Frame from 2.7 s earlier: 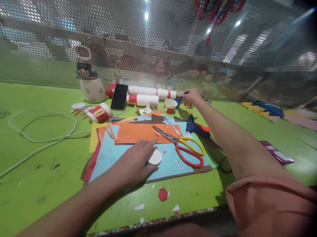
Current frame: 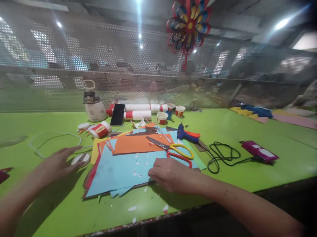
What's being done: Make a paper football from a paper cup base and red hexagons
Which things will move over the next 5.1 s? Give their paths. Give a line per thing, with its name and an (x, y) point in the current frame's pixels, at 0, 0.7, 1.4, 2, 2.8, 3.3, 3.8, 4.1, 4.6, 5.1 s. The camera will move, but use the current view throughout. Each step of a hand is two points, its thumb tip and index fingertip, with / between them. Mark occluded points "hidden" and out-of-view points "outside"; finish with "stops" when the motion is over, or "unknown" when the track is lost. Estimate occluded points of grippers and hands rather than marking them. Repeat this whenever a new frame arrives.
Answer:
red and white cut cup wall piece: (140, 124) (140, 124) (139, 119) (146, 136) (148, 143) (148, 144) (146, 144) (148, 145) (144, 143) (141, 133)
right hand: (155, 176)/(158, 181) (148, 169)/(152, 172) (155, 162)/(154, 167) (167, 135)/(164, 128) (162, 142)/(156, 141) (160, 144)/(158, 146) (160, 145)/(158, 147) (159, 145)/(158, 145) (156, 142)/(155, 143) (147, 125)/(145, 126)

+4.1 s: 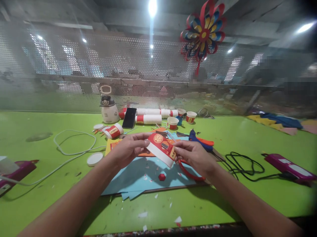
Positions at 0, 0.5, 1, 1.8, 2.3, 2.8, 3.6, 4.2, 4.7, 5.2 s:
red and white cut cup wall piece: (162, 148) (159, 147) (155, 136) (142, 129) (141, 121) (145, 127) stops
red and white bottomless paper cup: (173, 122) (173, 122) (173, 122) (172, 123) (173, 123) (171, 118) (161, 129) (162, 137) (166, 142) (156, 138)
left hand: (151, 143)/(154, 137) (150, 141)/(153, 136) (143, 130)/(144, 134) (144, 135)/(142, 139) (143, 131)/(142, 129) unknown
right hand: (173, 150)/(171, 150) (170, 147)/(169, 147) (161, 128)/(158, 130) (169, 117)/(169, 116) (171, 121)/(171, 119) (174, 118)/(174, 116) (176, 137)/(175, 136) (174, 146)/(168, 136) (173, 139)/(168, 144) (165, 131)/(163, 136)

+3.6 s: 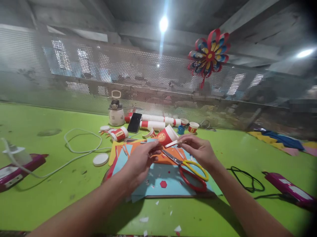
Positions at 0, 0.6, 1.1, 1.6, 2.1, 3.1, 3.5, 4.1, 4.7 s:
red and white bottomless paper cup: (167, 136) (168, 144) (172, 148) (164, 144) (149, 133) (143, 125) (142, 122) (152, 130) (154, 135)
red and yellow handled scissors: (181, 163) (181, 163) (181, 163) (181, 163) (182, 164) (185, 160) (163, 169) (165, 172) (166, 174)
left hand: (160, 142)/(162, 145) (166, 149)/(166, 153) (165, 147)/(168, 156) (158, 145)/(161, 144) (143, 133)/(144, 132) (140, 126)/(141, 126) (138, 126)/(140, 124) (149, 139)/(150, 139) (150, 143)/(153, 143)
right hand: (181, 146)/(180, 144) (179, 153)/(173, 144) (178, 147)/(173, 151) (172, 139)/(169, 143) (190, 173)/(184, 166) (189, 174)/(181, 164) (168, 171)/(158, 177) (164, 178)/(154, 170) (166, 183)/(155, 171)

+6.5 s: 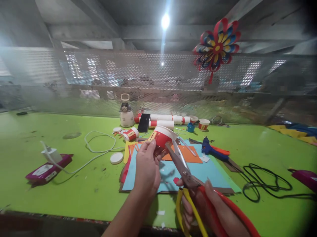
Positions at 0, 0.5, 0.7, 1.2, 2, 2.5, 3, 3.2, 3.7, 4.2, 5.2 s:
red and white bottomless paper cup: (163, 138) (172, 144) (173, 143) (173, 144) (173, 143) (174, 143) (177, 145) (178, 146) (177, 141) (166, 129) (171, 137)
red and yellow handled scissors: (189, 180) (206, 182) (209, 185) (209, 184) (211, 185) (210, 184) (215, 184) (215, 185) (223, 176) (211, 179) (190, 184)
left hand: (159, 140)/(157, 143) (168, 143)/(166, 148) (168, 143)/(167, 148) (170, 143)/(167, 149) (171, 143)/(166, 147) (171, 144)/(166, 148) (168, 143)/(174, 144) (169, 142)/(175, 142) (169, 140)/(170, 134) (162, 134)/(163, 128) (169, 148)/(171, 141)
right hand: (200, 178)/(178, 186) (221, 186)/(204, 197) (224, 186)/(203, 195) (225, 193)/(204, 195) (220, 192)/(204, 195) (217, 190)/(207, 198) (224, 193)/(210, 200) (226, 195)/(211, 199) (243, 191)/(215, 183) unknown

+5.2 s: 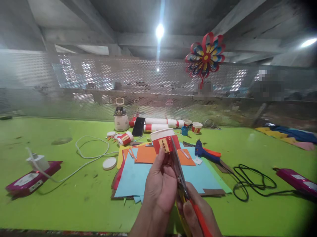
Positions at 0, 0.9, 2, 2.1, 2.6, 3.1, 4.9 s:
red and white bottomless paper cup: (164, 141) (163, 143) (155, 144) (154, 146) (148, 148) (150, 141) (162, 140)
red and yellow handled scissors: (182, 186) (179, 185) (173, 182) (171, 182) (166, 180) (182, 177) (185, 166)
small red paper cup cutout: hidden hidden (166, 146) (166, 148) (159, 151) hidden hidden
left hand: (163, 151)/(164, 145) (161, 152)/(163, 146) (155, 150)/(159, 148) (153, 151)/(157, 150) (150, 150)/(152, 147) (145, 135)/(147, 136) (153, 144)/(154, 146)
right hand: (183, 201)/(171, 187) (180, 197)/(169, 190) (179, 181)/(171, 211) (176, 179)/(171, 214) (174, 172)/(159, 189) (184, 176)/(175, 188) (163, 134)/(164, 133)

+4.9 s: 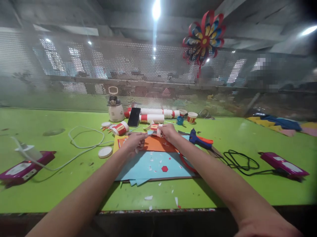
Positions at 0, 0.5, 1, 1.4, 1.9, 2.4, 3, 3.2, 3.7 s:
red paper hexagon: (164, 169) (164, 169) (164, 169) (164, 169) (164, 169) (164, 169) (165, 169) (164, 169) (165, 144)
red and white bottomless paper cup: (157, 129) (164, 127) (171, 125) stops
small red paper cup cutout: hidden hidden hidden hidden (141, 149) (152, 141) (149, 141) (152, 142) (156, 145)
left hand: (148, 133)/(149, 134) (149, 137)/(146, 140) (149, 135)/(147, 138) (140, 126)/(146, 135) (138, 125)/(146, 132) (154, 137)/(155, 140) (152, 139)/(149, 141) (153, 142)/(151, 142) (157, 145)/(156, 145)

